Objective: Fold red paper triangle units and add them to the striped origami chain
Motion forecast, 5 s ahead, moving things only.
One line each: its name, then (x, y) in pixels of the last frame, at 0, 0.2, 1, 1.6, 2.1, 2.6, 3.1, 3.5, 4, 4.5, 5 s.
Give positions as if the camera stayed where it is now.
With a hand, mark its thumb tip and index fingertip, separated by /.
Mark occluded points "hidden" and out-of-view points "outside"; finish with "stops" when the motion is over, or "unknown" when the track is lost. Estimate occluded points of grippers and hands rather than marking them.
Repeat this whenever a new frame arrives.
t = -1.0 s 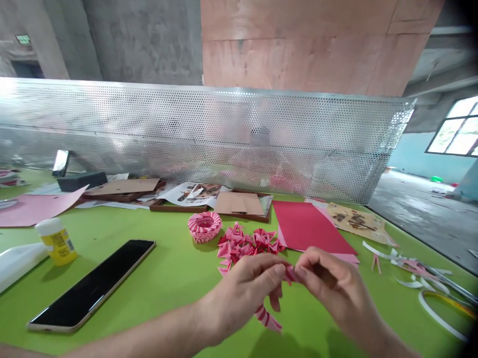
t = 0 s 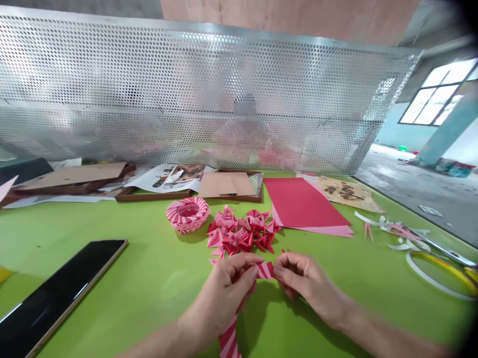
pink and red striped origami chain: (230, 320) (231, 322) (233, 326) (234, 325) (232, 325) (231, 325) (229, 307) (236, 305) stops
red paper triangle unit: (273, 271) (273, 270) (275, 278) (275, 278) (274, 275) (272, 275) (258, 252) (256, 247) (256, 246) (261, 254) (261, 254)
left hand: (265, 267)/(268, 268) (266, 268)/(269, 269) (266, 273)/(269, 270) (265, 273)/(270, 269) (263, 271)/(268, 267) (264, 273)/(269, 271) (240, 252)/(249, 247) (236, 255)/(247, 243) (237, 254)/(245, 243) (243, 260)/(251, 252) (244, 260)/(252, 252)
right hand: (272, 269)/(278, 281) (271, 269)/(276, 280) (270, 268)/(278, 283) (268, 268)/(277, 284) (270, 269)/(277, 285) (268, 274)/(277, 287) (288, 247)/(283, 247) (286, 242)/(283, 238) (286, 245)/(281, 239) (271, 218)/(269, 215) (270, 209)/(269, 206)

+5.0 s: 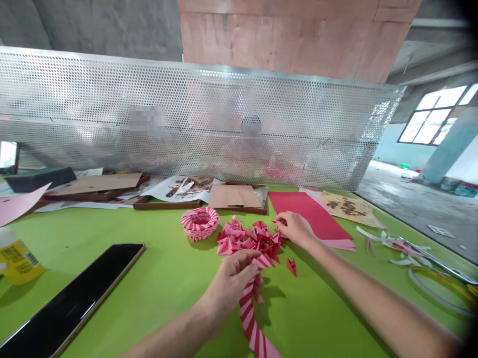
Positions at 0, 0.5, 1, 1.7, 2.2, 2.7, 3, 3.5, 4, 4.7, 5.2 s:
pink and red striped origami chain: (247, 308) (252, 317) (250, 324) (249, 323) (248, 317) (248, 318) (247, 319) (247, 320) (245, 318) (247, 317) (251, 302)
pink paper triangle unit: (275, 224) (282, 246) (274, 280) (270, 268) (282, 256) (280, 259) (282, 260) (279, 264) (275, 259) (277, 260) (280, 256)
left hand: (253, 265)/(261, 258) (257, 265)/(270, 258) (278, 277)/(279, 285) (277, 272)/(276, 279) (264, 265)/(266, 261) (269, 266)/(269, 270) (266, 266)/(267, 273) (262, 265)/(265, 269) (264, 262)/(265, 267) (268, 265)/(267, 268) (263, 258)/(261, 260)
right hand: (275, 221)/(275, 218) (283, 243)/(283, 244) (279, 274)/(271, 276) (273, 275)/(270, 264) (282, 254)/(281, 260) (281, 257)/(278, 262) (282, 255)/(277, 249) (281, 259)/(279, 262) (281, 259)/(275, 259) (282, 264)/(280, 262) (284, 259)/(283, 260)

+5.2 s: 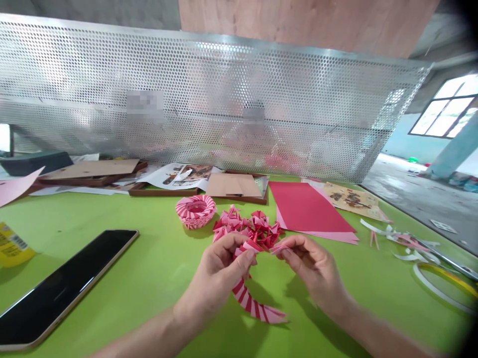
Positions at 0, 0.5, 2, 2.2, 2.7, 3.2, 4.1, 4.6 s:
pink and red striped origami chain: (243, 296) (249, 301) (254, 280) (251, 282) stops
red paper triangle unit: (258, 247) (262, 259) (269, 274) stops
pink paper triangle unit: (277, 249) (281, 252) (285, 271) (286, 274) (286, 278) (296, 279) (283, 285) (284, 285)
left hand: (258, 251)/(256, 252) (262, 271)/(263, 260) (252, 288)/(268, 264) (256, 287)/(272, 269) (264, 286)/(277, 281) (264, 282)/(274, 280) stops
right hand: (282, 252)/(280, 253) (287, 259)/(281, 256) (296, 277)/(291, 276) (295, 280)/(289, 278) (297, 283)/(287, 284) (303, 280)/(294, 281) (289, 286)/(276, 282) (291, 287)/(276, 282)

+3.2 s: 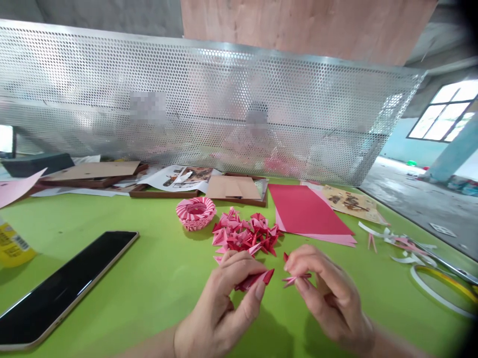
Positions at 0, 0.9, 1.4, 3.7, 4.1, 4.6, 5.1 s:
pink paper triangle unit: (294, 279) (281, 286) (281, 286) (278, 295) (275, 295) (291, 263) (279, 271)
left hand: (263, 283)/(272, 280) (261, 284)/(274, 276) (261, 284)/(272, 277) (261, 280)/(264, 286) (266, 285)/(266, 290) (266, 275)/(265, 276) (267, 273)/(266, 281)
right hand: (300, 280)/(292, 282) (287, 287)/(274, 282) (288, 288)/(274, 282) (277, 298)/(267, 289) (282, 288)/(272, 297) (294, 268)/(290, 263) (289, 277)/(282, 279)

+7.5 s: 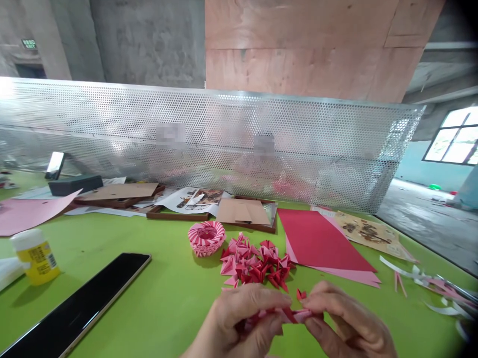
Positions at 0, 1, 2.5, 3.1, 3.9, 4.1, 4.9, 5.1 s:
pink and red striped origami chain: (263, 317) (255, 340) outside outside (249, 315) (243, 292) (251, 301) (251, 302)
red paper triangle unit: (287, 314) (274, 306) (278, 302) (279, 307) hidden hidden hidden hidden
pink paper triangle unit: (301, 316) (279, 306) (283, 305) (286, 310) (254, 257) (246, 244) (252, 252) (253, 255)
left hand: (281, 320)/(293, 308) (273, 301)/(276, 307) (275, 298)/(278, 299) (277, 301)/(282, 303) (242, 263)/(248, 253) (233, 253)/(238, 241) (243, 259)/(253, 272) (243, 261)/(253, 273)
right hand: (304, 320)/(304, 317) (277, 301)/(275, 307) (281, 299)/(289, 324) (280, 297)/(290, 320) (287, 290)/(280, 289) (283, 297)/(277, 280) (282, 291)/(281, 307) (282, 294)/(280, 306)

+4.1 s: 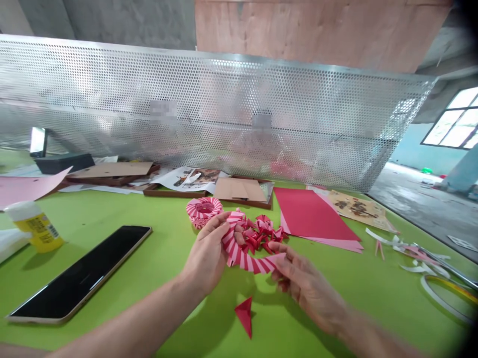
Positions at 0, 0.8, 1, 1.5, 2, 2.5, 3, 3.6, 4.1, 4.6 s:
pink and red striped origami chain: (238, 256) (245, 262) (245, 263) (245, 265) (244, 260) (239, 245) (247, 288) (244, 300) (243, 314) (243, 311)
pink paper triangle unit: (240, 216) (246, 222) (247, 224) (249, 227) (248, 222) (235, 208) (269, 241) hidden hidden hidden
red paper triangle unit: (245, 314) (245, 314) (245, 314) (245, 314) (245, 314) (245, 318) (290, 231) (280, 247) (271, 253) (268, 260)
left hand: (228, 224)/(233, 213) (237, 229)/(247, 238) (238, 230)/(247, 239) (240, 233)/(250, 239) (238, 229)/(251, 234) (226, 214)/(237, 218) (258, 239)/(266, 236) (268, 260)/(273, 262) (276, 263)/(273, 273) (269, 259)/(269, 278)
right hand: (274, 259)/(269, 246) (274, 254)/(271, 267) (273, 256)/(271, 266) (274, 257)/(277, 275) (274, 255)/(271, 262) (249, 314)/(241, 311) (295, 230)/(292, 235) (284, 245)/(282, 248) (277, 261)/(271, 259) (277, 265)/(265, 261)

